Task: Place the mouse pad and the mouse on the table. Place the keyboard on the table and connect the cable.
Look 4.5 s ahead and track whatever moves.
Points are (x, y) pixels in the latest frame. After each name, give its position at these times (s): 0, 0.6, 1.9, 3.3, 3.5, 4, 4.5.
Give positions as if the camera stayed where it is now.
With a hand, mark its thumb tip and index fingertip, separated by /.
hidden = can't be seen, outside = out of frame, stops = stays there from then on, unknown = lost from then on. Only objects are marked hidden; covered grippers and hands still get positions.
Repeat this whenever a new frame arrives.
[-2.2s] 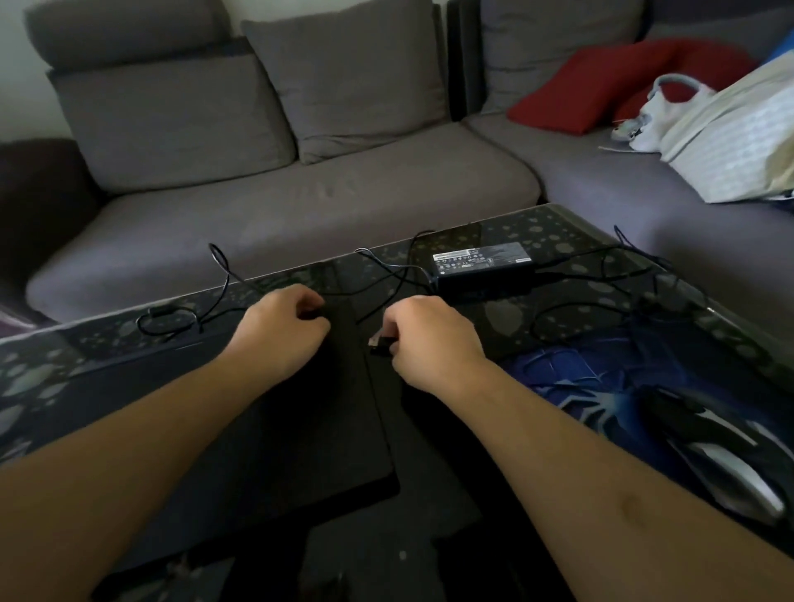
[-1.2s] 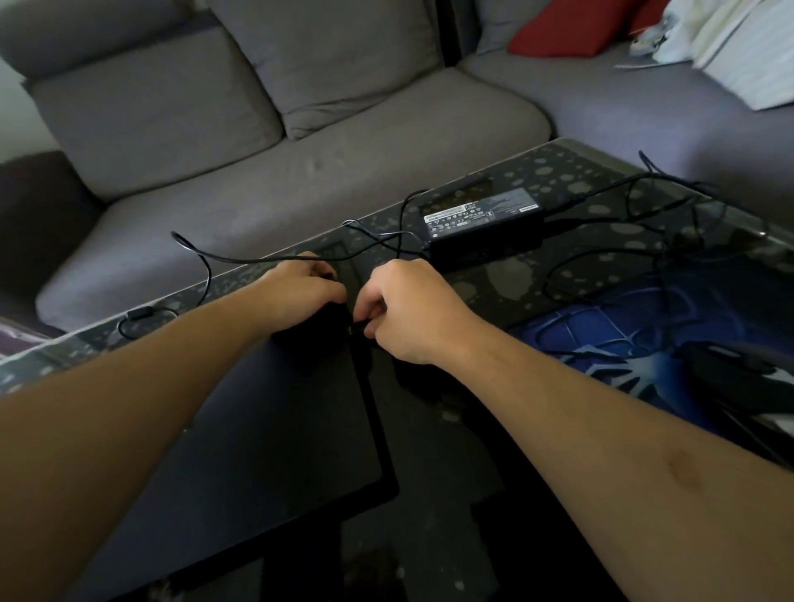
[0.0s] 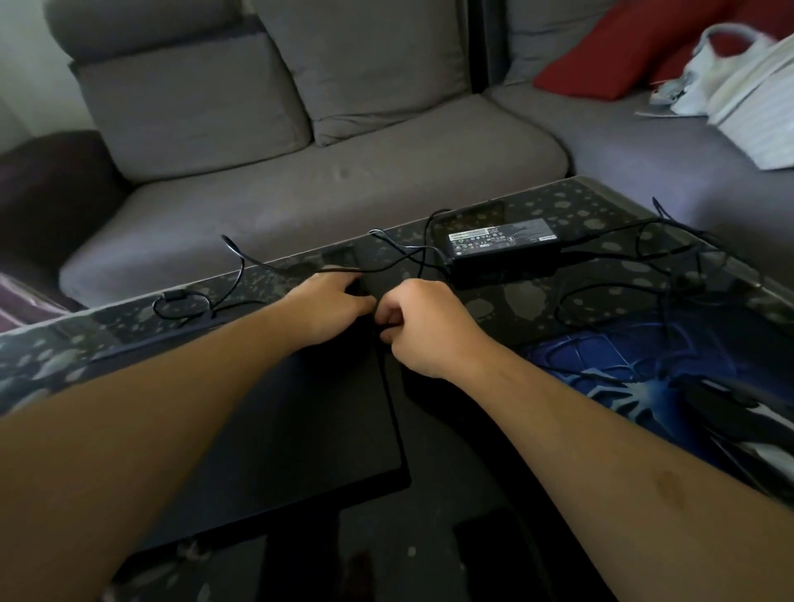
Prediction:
left hand: (376, 299)/(370, 279) (74, 475)/(115, 451) outside outside/(210, 564) outside/(167, 559) outside outside
right hand: (389, 332)/(376, 322) (176, 478)/(141, 467) outside (421, 581)/outside (364, 594)/outside outside outside

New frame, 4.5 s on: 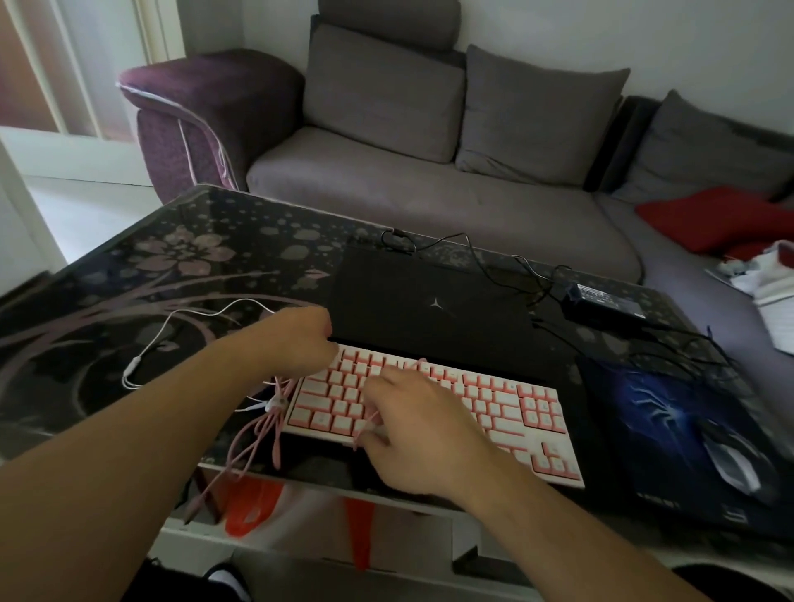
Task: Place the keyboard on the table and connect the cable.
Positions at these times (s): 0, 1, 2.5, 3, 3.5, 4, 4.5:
pink keyboard cable: (270, 416) (336, 253) (344, 272) (369, 274) (282, 310) (194, 285) (214, 276)
left hand: (329, 349)/(328, 336) (289, 242)/(295, 198) (345, 288)/(352, 290) (305, 234)/(316, 239) (293, 246)/(311, 248) (314, 261)/(310, 271) (325, 270)/(328, 267)
right hand: (356, 429)/(360, 411) (416, 264)/(408, 305) (366, 297)/(347, 208) (358, 277)/(349, 278) (269, 302)/(263, 323) (360, 259)/(351, 265) (339, 278)/(339, 256)

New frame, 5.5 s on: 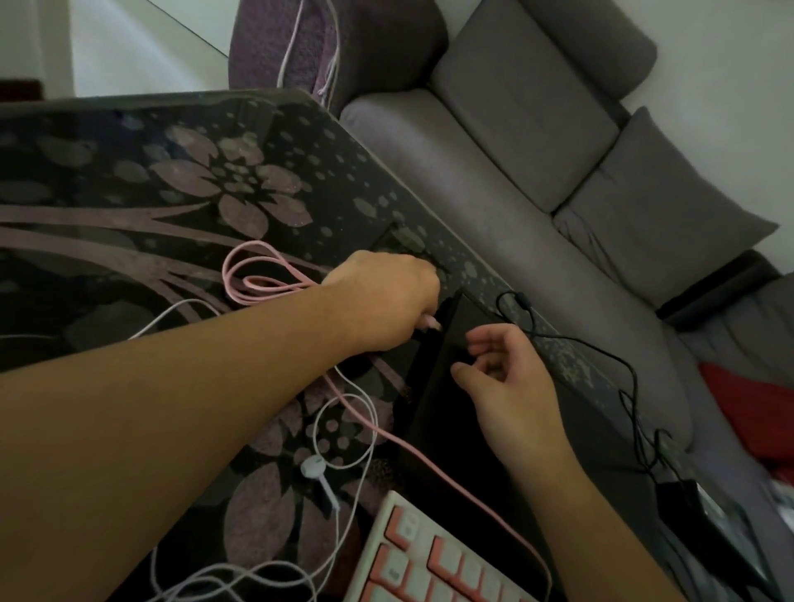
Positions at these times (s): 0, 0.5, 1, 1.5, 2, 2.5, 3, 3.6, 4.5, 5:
pink keyboard cable: (273, 278) (283, 282) (270, 279) (282, 285) (286, 278) (301, 284) (292, 275) (368, 333) stops
white wired earphones: (325, 482) (325, 482) (325, 482) (325, 482) (325, 482) (325, 482) (325, 482) (271, 540) (460, 433) (513, 440)
left hand: (438, 315)/(425, 311) (435, 313)/(432, 312) (428, 298)/(430, 294) (422, 307)/(429, 300) (424, 309)/(434, 288) (432, 317)/(443, 312) (443, 309)/(451, 296) (429, 337)/(470, 342) (565, 432)/(557, 438) (640, 373)/(604, 445)
right hand: (453, 364)/(465, 335) (450, 367)/(464, 336) (449, 369)/(464, 340) (449, 370)/(465, 341) (447, 370)/(463, 341) (447, 368)/(464, 340) (457, 364)/(467, 343) (311, 531)/(334, 529) outside/(764, 406) (681, 513)/(728, 467)

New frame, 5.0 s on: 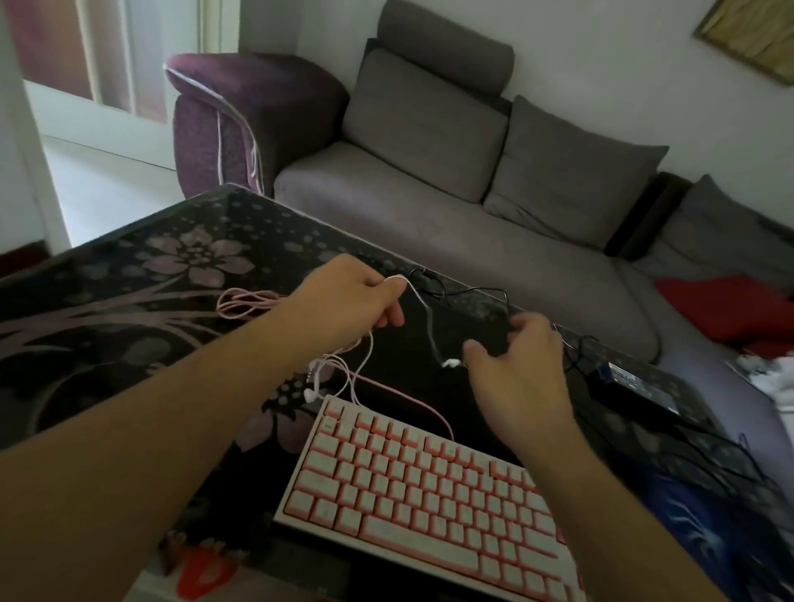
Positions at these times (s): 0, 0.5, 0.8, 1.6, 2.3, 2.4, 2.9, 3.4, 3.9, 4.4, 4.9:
white wired earphones: (370, 335) (385, 377) (430, 372) (439, 401) (409, 384) (410, 379) (446, 365) (482, 346) (504, 326) (491, 269) (419, 379)
left hand: (403, 275)/(404, 317) (444, 300)/(442, 329) (437, 306)/(426, 286) (395, 417)/(414, 400) (429, 348)/(441, 339) (419, 340)/(430, 332) (465, 343)/(477, 335) (456, 261)/(438, 301) (381, 233)/(398, 264) (318, 211)/(300, 234) (420, 311)/(409, 329)
right hand: (462, 340)/(499, 314) (421, 370)/(417, 367) (478, 346)/(466, 341) (560, 330)/(547, 322) (417, 397)/(411, 391) (427, 388)/(421, 382) (481, 338)/(477, 340) (573, 305)/(563, 319) (653, 294)/(604, 330) (696, 335)/(687, 367) (515, 408)/(517, 341)

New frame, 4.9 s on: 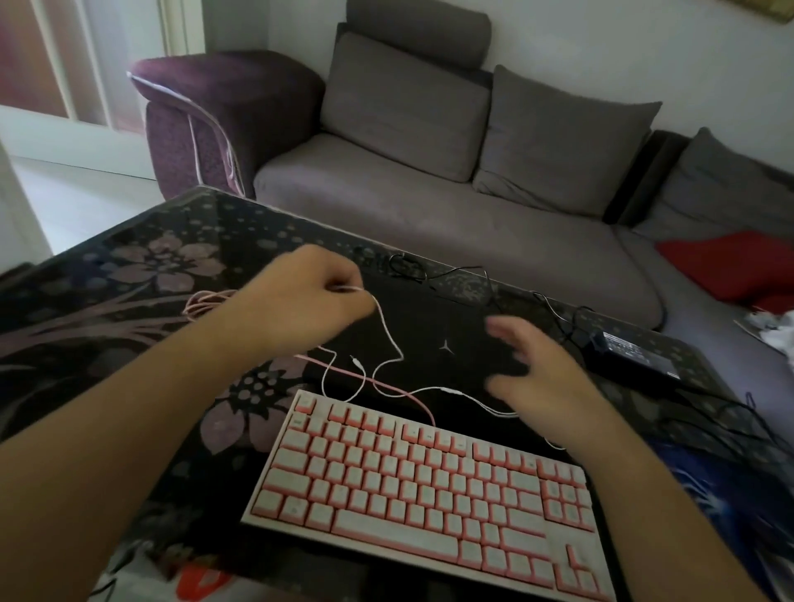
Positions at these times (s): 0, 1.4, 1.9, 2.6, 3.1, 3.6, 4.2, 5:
white wired earphones: (391, 366) (381, 404) (382, 338) (364, 405) (386, 388) (389, 408) (305, 372) (310, 369)
left hand: (375, 294)/(364, 314) (280, 370)/(277, 370) (247, 276)/(273, 283) (248, 261)/(270, 257) (368, 334)/(377, 344) (261, 280)/(260, 288) (313, 290)/(316, 291) (316, 293)/(319, 292)
right hand: (490, 387)/(490, 318) (415, 402)/(403, 402) (471, 389)/(459, 390) (450, 401)/(455, 415) (386, 359)/(375, 368) (411, 401)/(394, 399) (413, 382)/(384, 358) (333, 334)/(345, 297)

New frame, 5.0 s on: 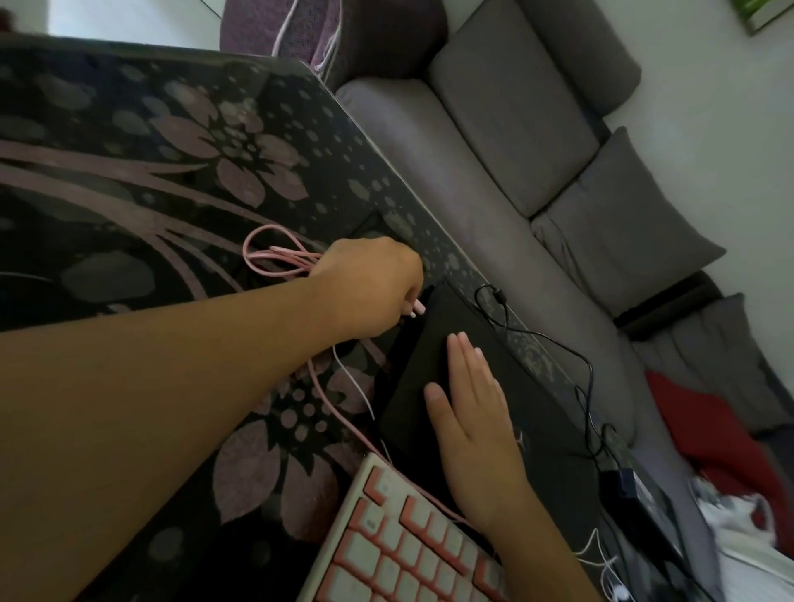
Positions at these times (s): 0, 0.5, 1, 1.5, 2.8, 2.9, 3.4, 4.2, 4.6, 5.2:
white wired earphones: (360, 391) (362, 398) (365, 398) outside outside outside outside outside (548, 593) (531, 582)
left hand: (409, 296)/(410, 295) (407, 301)/(414, 302) (398, 314)/(416, 296) (395, 325)/(425, 293) (485, 502)/(477, 499) (500, 523)/(515, 521) (503, 538)/(525, 558) (504, 554)/(518, 577) (511, 534)/(493, 538) (459, 517)/(461, 427)
right hand: (437, 384)/(452, 329) (440, 386)/(454, 330) (437, 385)/(452, 329) (440, 408)/(461, 353) outside outside outside outside outside outside

